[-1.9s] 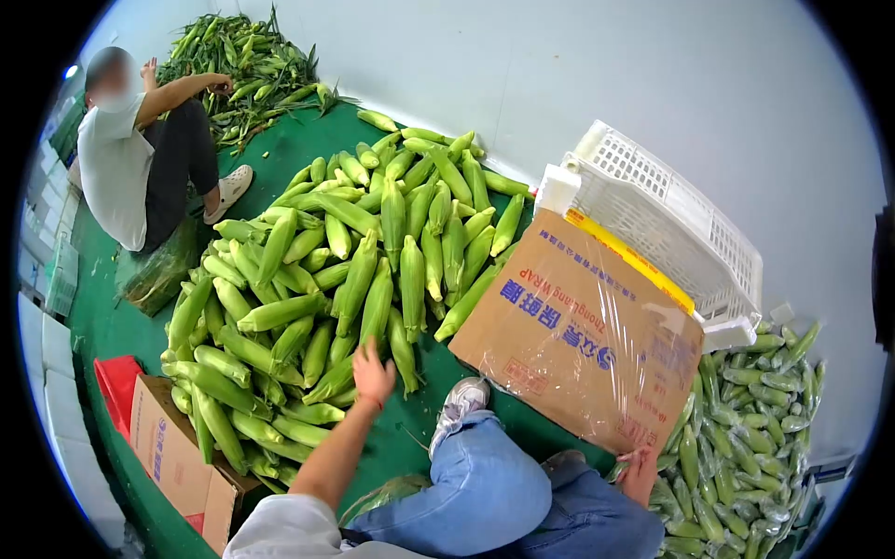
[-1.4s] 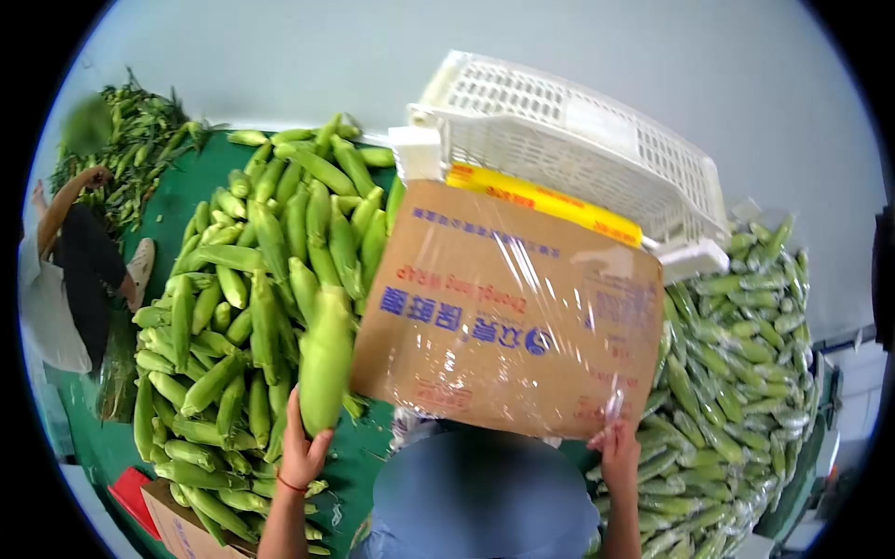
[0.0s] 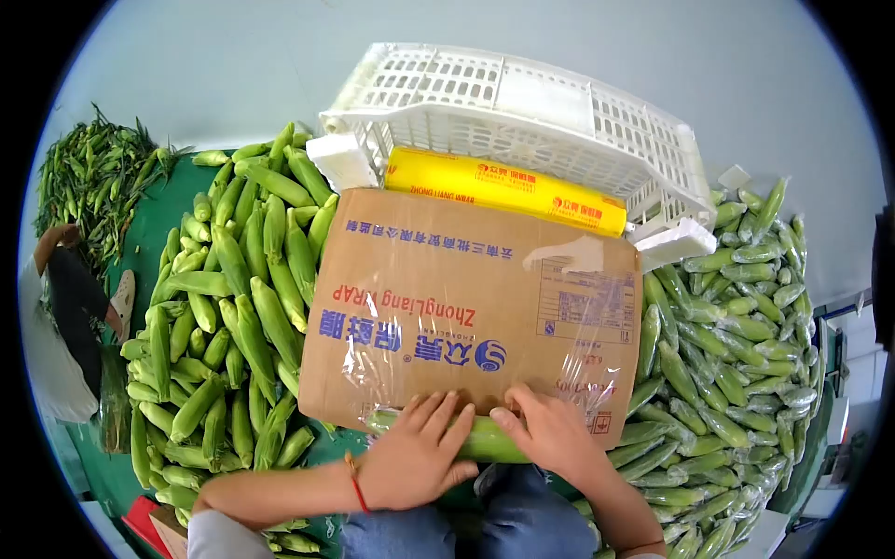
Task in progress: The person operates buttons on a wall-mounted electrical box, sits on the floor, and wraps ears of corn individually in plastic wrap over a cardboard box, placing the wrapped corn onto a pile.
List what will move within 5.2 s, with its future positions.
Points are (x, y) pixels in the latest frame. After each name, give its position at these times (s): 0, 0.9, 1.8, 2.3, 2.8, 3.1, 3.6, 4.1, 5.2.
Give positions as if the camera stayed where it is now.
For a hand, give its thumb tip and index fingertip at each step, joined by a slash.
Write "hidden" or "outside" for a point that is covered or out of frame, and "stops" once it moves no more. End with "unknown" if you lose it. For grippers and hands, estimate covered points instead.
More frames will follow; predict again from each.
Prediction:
ear of corn: (461, 436) (454, 457) (493, 432) (597, 476) (689, 407) hidden hidden hidden hidden
ear of corn: (253, 337) (253, 337) (253, 337) (253, 337) (253, 337) (253, 337) (253, 337) (250, 327) (442, 383)
left hand: (466, 444)/(471, 396) (466, 273)/(483, 212) (372, 331)/(396, 331) (468, 434)/(480, 443) (554, 462)/(592, 435) (406, 311)/(396, 260) (318, 388)/(318, 384) (273, 357)/(245, 347) (340, 379)/(342, 368)
right hand: (497, 414)/(521, 406) (504, 470)/(499, 422) (525, 478)/(534, 413) (717, 460)/(745, 410) (710, 404)/(700, 395) (600, 351)/(612, 326) (613, 413)/(617, 415) (563, 449)/(565, 453) (497, 387)/(522, 367)

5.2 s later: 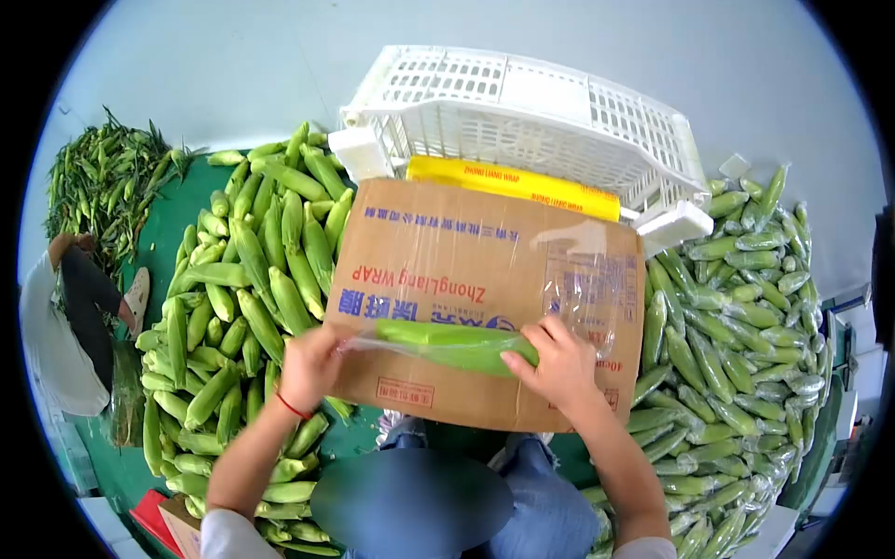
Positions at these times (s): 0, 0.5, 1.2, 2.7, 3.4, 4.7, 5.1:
ear of corn: (454, 347) (472, 400) (473, 457) (709, 390) hidden hidden hidden
ear of corn: (291, 302) (291, 302) (291, 302) (291, 302) (291, 302) (262, 288) (509, 373)
left hand: (358, 349)/(360, 338) (476, 433)/(471, 372) (483, 263)/(502, 207) (578, 431)/(625, 394) (421, 243)/(424, 227) (279, 340)/(253, 316) (462, 385)/(495, 353)
right hand: (506, 355)/(529, 336) (507, 400)/(527, 383) (517, 473)/(513, 428) (714, 385)/(695, 377) (588, 335)/(596, 322) (574, 420)/(573, 420) (602, 416)/(603, 404)

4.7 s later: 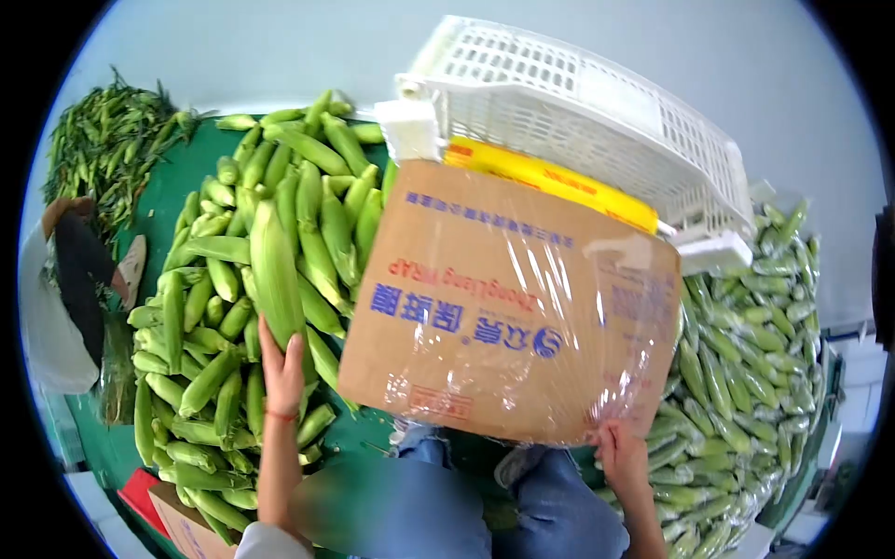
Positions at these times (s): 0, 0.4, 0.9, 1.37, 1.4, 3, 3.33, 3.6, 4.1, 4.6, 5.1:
ear of corn: (277, 274) (562, 391) (515, 351) (529, 406) (537, 394) (595, 410) (693, 396) hidden hidden hidden hidden
yellow roll of plastic wrap: (552, 183) (552, 183) (552, 183) (566, 181) (565, 181) (588, 197) (588, 197) (588, 197) (568, 189) (558, 186) (558, 186)
left hand: (296, 335)/(265, 306) (517, 403)/(554, 371) (412, 317)/(407, 310) (539, 398)/(534, 356) (542, 391)/(539, 346) (504, 399)/(522, 411) (629, 438)/(668, 396) (499, 408)/(527, 372) (482, 184)/(479, 181) (326, 386)/(316, 371) (270, 254)/(245, 235)
right hand: (606, 433)/(604, 433) (646, 436)/(646, 424) (564, 351)/(582, 339) (557, 385)/(575, 358) (561, 379)/(581, 346) (711, 363)/(730, 336) (678, 402)/(677, 386) (767, 439)/(767, 434) (648, 284)/(647, 279) (620, 434)/(619, 435) (613, 439)/(616, 436)

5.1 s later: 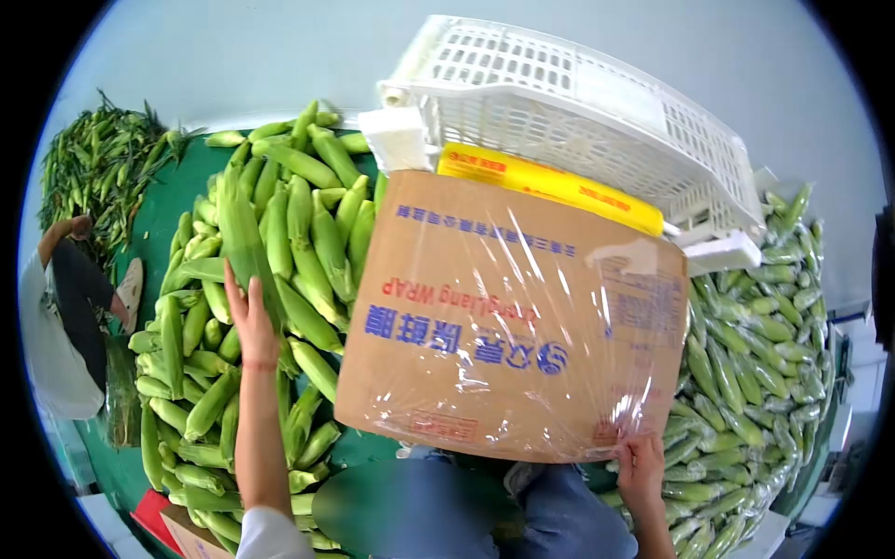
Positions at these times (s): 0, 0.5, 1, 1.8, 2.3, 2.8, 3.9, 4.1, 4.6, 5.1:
ear of corn: (246, 252) (573, 401) (522, 362) (516, 287) (606, 462) (542, 434) (735, 489) hidden hidden hidden
left hand: (259, 278)/(234, 259) (523, 416)/(557, 394) (453, 288)/(456, 281) (539, 258)/(550, 209) (589, 377)/(627, 358) (446, 332)/(456, 326) (595, 455)/(639, 419) (475, 429)/(502, 395) (480, 206)/(486, 182) (365, 441)/(368, 438)
right hand: (623, 449)/(626, 445) (636, 427)/(643, 400) (577, 358)/(587, 345) (548, 322)/(556, 262) (624, 420)/(567, 421) (601, 479)/(609, 415) (739, 478)/(738, 473) (766, 481)/(773, 484) (636, 279)/(641, 265) (644, 439)/(643, 439)

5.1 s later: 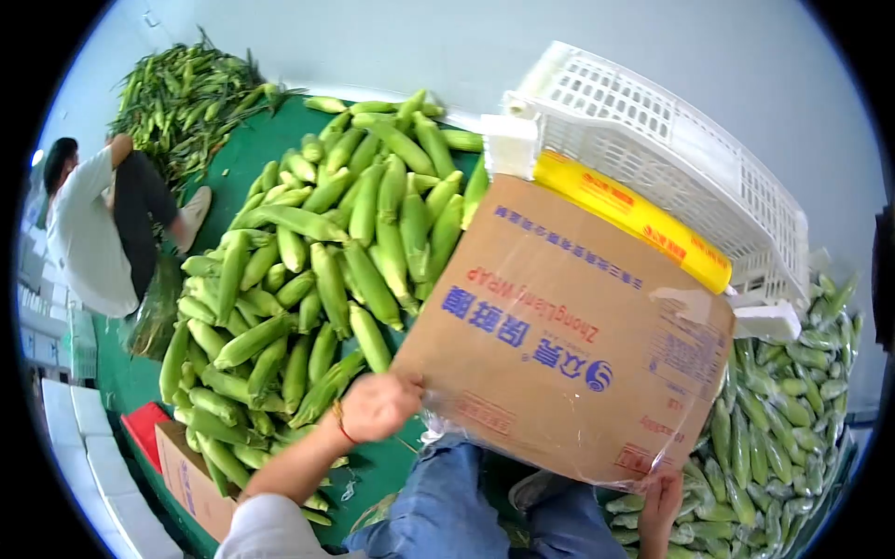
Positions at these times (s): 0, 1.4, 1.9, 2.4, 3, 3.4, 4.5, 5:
ear of corn: (369, 340) (566, 378) (568, 368) (605, 351) (648, 459) (603, 425) (728, 551) hidden
left hand: (409, 407)/(414, 404) (498, 422)/(500, 387) (583, 326)/(583, 317) (618, 290)/(641, 239) (648, 396)/(676, 372) (603, 298)/(613, 283) (593, 474)/(642, 446) (542, 288)/(551, 239)
right hand: (656, 477)/(655, 476) (624, 378)/(634, 373) (631, 367)/(637, 371) (596, 404)/(622, 364) (632, 486)/(620, 463) (657, 426)/(583, 425) (714, 549)/(715, 542) (682, 389)/(696, 371)

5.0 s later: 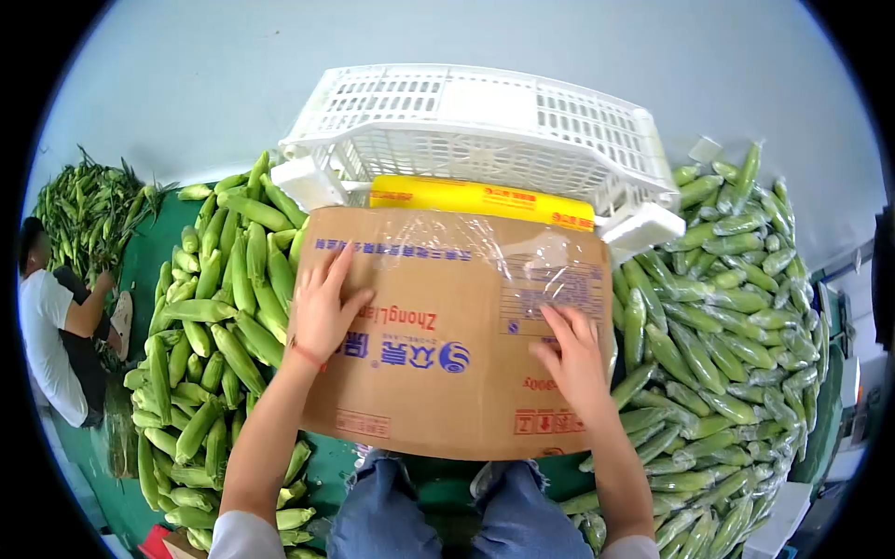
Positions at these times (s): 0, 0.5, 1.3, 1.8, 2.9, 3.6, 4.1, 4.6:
ear of corn: hidden hidden (256, 287) (479, 396) (449, 354) (507, 418) (612, 440) (646, 388)
left hand: (364, 297)/(352, 252) (320, 322)/(319, 317) (254, 306)/(264, 313) (419, 412)/(453, 381) (434, 320)/(419, 259) (457, 310)/(471, 263) (648, 292)/(649, 232) (612, 306)/(600, 308)
right hand: (551, 338)/(558, 315) (593, 364)/(593, 365) (551, 439)/(552, 439) (561, 455)/(559, 451) (444, 392)/(453, 348) (505, 450)/(503, 430) (611, 399)/(547, 464) (672, 416)/(679, 400)

